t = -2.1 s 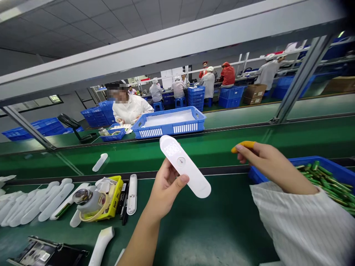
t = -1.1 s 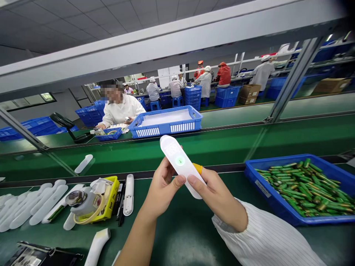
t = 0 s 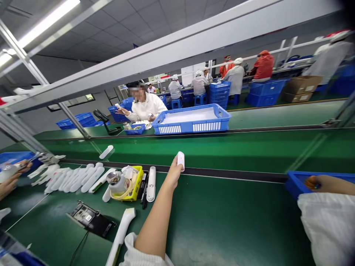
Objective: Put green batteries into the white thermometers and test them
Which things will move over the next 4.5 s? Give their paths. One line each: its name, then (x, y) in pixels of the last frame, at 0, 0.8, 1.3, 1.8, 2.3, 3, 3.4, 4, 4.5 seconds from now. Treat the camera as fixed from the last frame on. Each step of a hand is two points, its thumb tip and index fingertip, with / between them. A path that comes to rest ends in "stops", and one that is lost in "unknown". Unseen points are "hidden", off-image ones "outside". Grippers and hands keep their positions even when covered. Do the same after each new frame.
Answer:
white thermometer: (181, 160) (156, 152) (156, 152) (156, 152) (156, 152) (156, 152) (156, 152) (156, 152) hidden
white thermometer: (151, 184) hidden hidden (171, 162) (187, 162) (187, 162) (185, 158) (190, 159) (194, 154)
pair of green batteries: hidden hidden hidden hidden (224, 170) (196, 179) (199, 183) (203, 176) hidden
left hand: (183, 164)/(180, 154) (158, 168)/(154, 164) unknown

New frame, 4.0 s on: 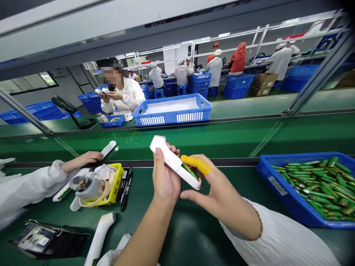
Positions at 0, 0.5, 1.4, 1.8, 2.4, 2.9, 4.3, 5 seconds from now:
white thermometer: hidden hidden (169, 179) (165, 162) (141, 169) stops
white thermometer: (99, 239) (99, 239) (99, 239) (91, 253) (84, 250) (166, 220) (188, 223) (188, 223)
black marker pen: (126, 191) (126, 191) (126, 191) (126, 191) (131, 182) (190, 197) outside outside
left hand: (158, 147)/(169, 145) (182, 148)/(180, 135) (188, 230)/(185, 204) outside/(86, 260) outside (156, 237)/(161, 237) outside outside
right hand: (183, 183)/(181, 164) (195, 163)/(190, 157) (189, 162)/(191, 172) (185, 160)/(188, 162) (126, 200)/(130, 197) (187, 195)/(188, 196) unknown

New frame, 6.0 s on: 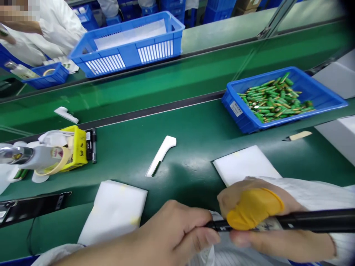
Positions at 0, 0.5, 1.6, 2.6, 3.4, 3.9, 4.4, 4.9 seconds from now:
white thermometer: (160, 155) (160, 155) (160, 155) (185, 172) (184, 169) stops
black marker pen: (283, 223) (180, 172) (157, 171) (207, 137) (203, 136) stops
small black pen cap: hidden (214, 199) hidden (207, 132) stops
left hand: (221, 228)/(203, 243) (190, 180)/(198, 171) (159, 177)/(160, 186) (186, 159)/(173, 151) stops
right hand: (229, 240)/(237, 233) (202, 186)/(212, 198) (203, 137)/(208, 135) (180, 142)/(184, 141) (181, 147)/(183, 147) (182, 147)/(184, 147) stops

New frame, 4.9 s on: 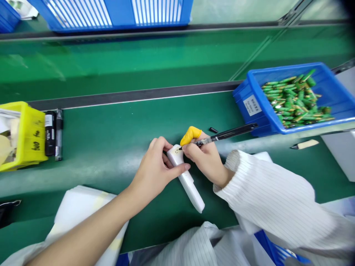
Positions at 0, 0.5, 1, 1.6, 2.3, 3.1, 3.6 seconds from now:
white thermometer: (186, 179) (186, 178) (189, 180) (203, 190) stops
black marker pen: (219, 137) (219, 137) (241, 131) outside hidden hidden hidden
small black pen cap: (213, 130) (213, 130) (216, 130) (220, 130) (266, 127) hidden hidden
left hand: (188, 165)/(172, 154) (188, 165)/(172, 153) (191, 165)/(173, 153) (218, 130)/(222, 129) (304, 134)/(290, 118) unknown
right hand: (185, 147)/(190, 149) (186, 148)/(193, 149) (201, 135)/(209, 135) (321, 98)/(304, 105) unknown

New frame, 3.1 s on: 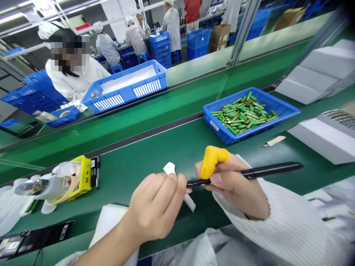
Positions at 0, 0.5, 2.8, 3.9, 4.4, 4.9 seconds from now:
white thermometer: (182, 190) (182, 190) outside hidden hidden hidden
black marker pen: (244, 174) (255, 194) hidden hidden hidden hidden
left hand: (182, 186)/(184, 176) (178, 199)/(181, 216) unknown
right hand: (208, 179)/(214, 183) (196, 196)/(205, 205) outside outside (272, 144)/(276, 142) (259, 117)/(259, 120)

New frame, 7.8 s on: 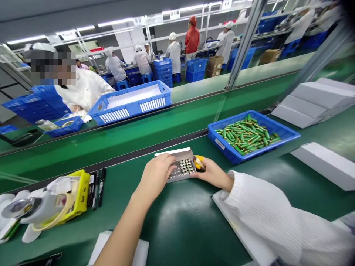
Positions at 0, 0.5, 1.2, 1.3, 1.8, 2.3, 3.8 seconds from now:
small beige-handled blade: hidden (196, 166) (194, 171) (190, 169) (184, 178) (178, 180) hidden
left hand: (174, 164)/(177, 160) (181, 170)/(180, 166) (170, 163)/(171, 165) (171, 163)/(175, 165) (164, 162)/(167, 164) (164, 164)/(166, 166) (181, 157)/(179, 153)
right hand: (189, 175)/(187, 160) (189, 176)/(188, 158) (191, 171)/(185, 161) (188, 173)/(181, 158) (181, 180)/(172, 169) (174, 185)/(169, 171) (191, 168)/(195, 179)

